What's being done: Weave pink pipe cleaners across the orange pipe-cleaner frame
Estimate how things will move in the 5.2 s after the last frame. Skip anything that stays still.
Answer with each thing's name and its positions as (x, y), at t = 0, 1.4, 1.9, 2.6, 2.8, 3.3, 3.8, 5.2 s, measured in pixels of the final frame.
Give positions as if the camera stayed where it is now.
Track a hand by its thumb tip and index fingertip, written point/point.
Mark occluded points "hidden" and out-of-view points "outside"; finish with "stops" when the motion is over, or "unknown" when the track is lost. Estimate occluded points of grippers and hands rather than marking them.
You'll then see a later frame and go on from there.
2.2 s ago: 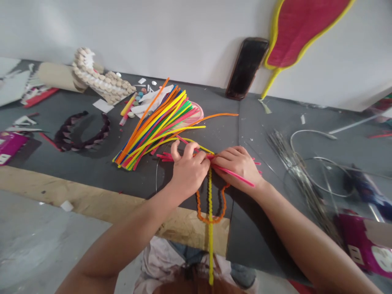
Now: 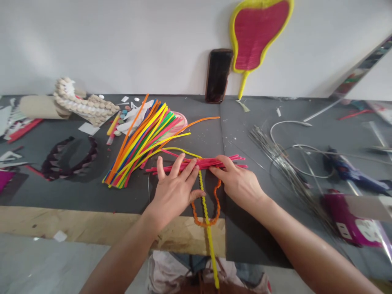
left hand: (203, 188)/(202, 170) (204, 193)/(202, 168) (206, 196)/(200, 169) (191, 171)/(196, 171) (194, 175)/(196, 172) (197, 178)/(201, 170) (205, 181)/(205, 169) (208, 187)/(204, 170)
right hand: (224, 175)/(210, 169) (205, 183)/(200, 169) (203, 183)/(199, 167) (205, 180)/(199, 168) (222, 169)/(214, 162) (243, 156)/(238, 155) (241, 156)/(235, 159) (222, 162)/(223, 166)

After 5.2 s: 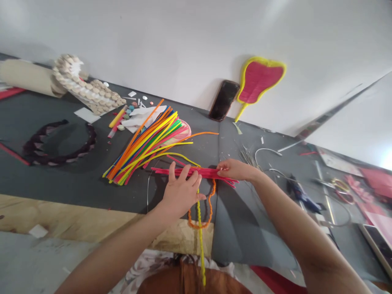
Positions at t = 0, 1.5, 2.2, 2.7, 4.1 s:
right hand: (218, 173)/(217, 176) (211, 169)/(210, 171) (213, 168)/(212, 172) (214, 166)/(210, 169) (209, 184)/(205, 169)

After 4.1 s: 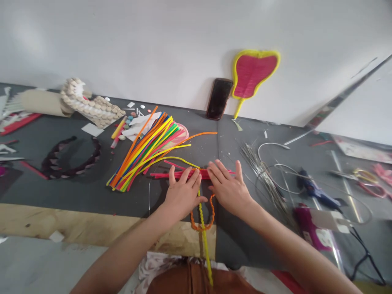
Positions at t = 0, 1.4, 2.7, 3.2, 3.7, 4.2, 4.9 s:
left hand: (207, 195)/(203, 177) (191, 175)/(192, 179) (188, 176)/(192, 174) (199, 194)/(200, 178) (201, 195)/(199, 177) (203, 197)/(199, 176) (203, 199)/(200, 176)
right hand: (208, 185)/(204, 170) (199, 193)/(197, 174) (200, 191)/(198, 174) (201, 191)/(198, 175) (202, 191)/(198, 175) (203, 190)/(199, 173) (204, 184)/(198, 172)

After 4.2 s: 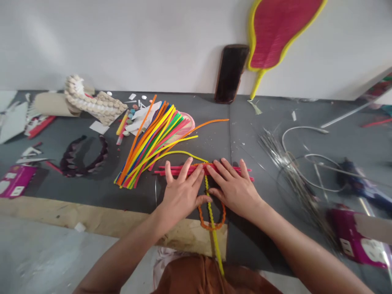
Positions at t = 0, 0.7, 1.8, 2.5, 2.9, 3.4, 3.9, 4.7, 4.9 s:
orange pipe-cleaner frame with yellow stem and pink strands: (207, 185) (207, 185) (213, 189) (237, 182) (244, 204) (242, 205) (229, 208) (217, 193) (216, 191)
left hand: (211, 195)/(207, 171) (211, 197)/(207, 171) (201, 173)/(198, 163) (211, 141)/(209, 144) (226, 169)/(225, 170) (229, 171)/(227, 173) (219, 169)/(219, 174) (150, 145)/(155, 138) (148, 157)/(146, 157)
right hand: (211, 186)/(207, 168) (212, 180)/(206, 167) (247, 158)/(241, 140) (321, 157)/(300, 132) (275, 170)/(252, 158) (249, 174)/(237, 167) (241, 179)/(227, 176) (229, 170)/(221, 168) (224, 169)/(217, 166)

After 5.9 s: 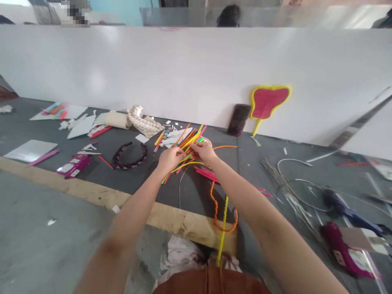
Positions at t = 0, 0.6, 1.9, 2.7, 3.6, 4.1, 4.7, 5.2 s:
orange pipe-cleaner frame with yellow stem and pink strands: (227, 198) (228, 193) (227, 178) (224, 185) (231, 195) (226, 196) (229, 198) (229, 199)
pink pipe cleaner: (193, 149) (269, 148) (229, 156) (279, 169) (269, 180) (261, 180) stops
left hand: (184, 154)/(183, 156) (219, 166)/(220, 170) (221, 162)/(224, 160) (220, 169)/(224, 167) (217, 146)/(225, 165) (229, 178)/(227, 181) (225, 180)/(226, 184) (228, 180)/(228, 182)
right hand: (189, 144)/(187, 148) (261, 135)/(256, 136) (240, 160)/(234, 159) (255, 165)/(246, 165) (247, 179)/(247, 185) (239, 178)/(242, 184) (243, 181)/(231, 179) (245, 182)/(233, 182)

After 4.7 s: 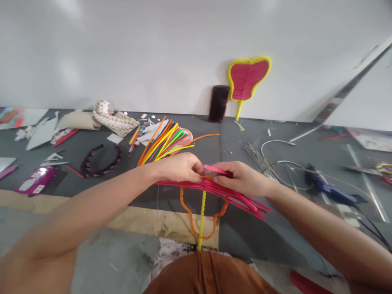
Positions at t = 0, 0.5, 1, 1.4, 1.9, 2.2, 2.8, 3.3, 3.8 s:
orange pipe-cleaner frame with yellow stem and pink strands: (204, 198) (204, 200) (203, 192) (202, 190) (203, 189) (202, 190) (201, 193) (200, 198) (201, 199)
pink pipe cleaner: (238, 178) (236, 178) (237, 166) (240, 157) (287, 170) (270, 167) (281, 177) hidden hidden
left hand: (198, 180)/(199, 184) (201, 179)/(203, 181) (200, 171)/(203, 168) (197, 164)/(199, 170) (194, 165)/(196, 168) (195, 165)/(197, 168) (196, 172)/(199, 172) (197, 178)/(202, 176) (194, 179)/(202, 171)
right hand: (216, 179)/(205, 178) (218, 180)/(206, 181) (215, 170)/(215, 168) (216, 162)/(209, 152) (230, 170)/(227, 171) (227, 168)/(226, 174) (223, 172)/(222, 180) (220, 178)/(220, 182) (221, 179)/(222, 184)

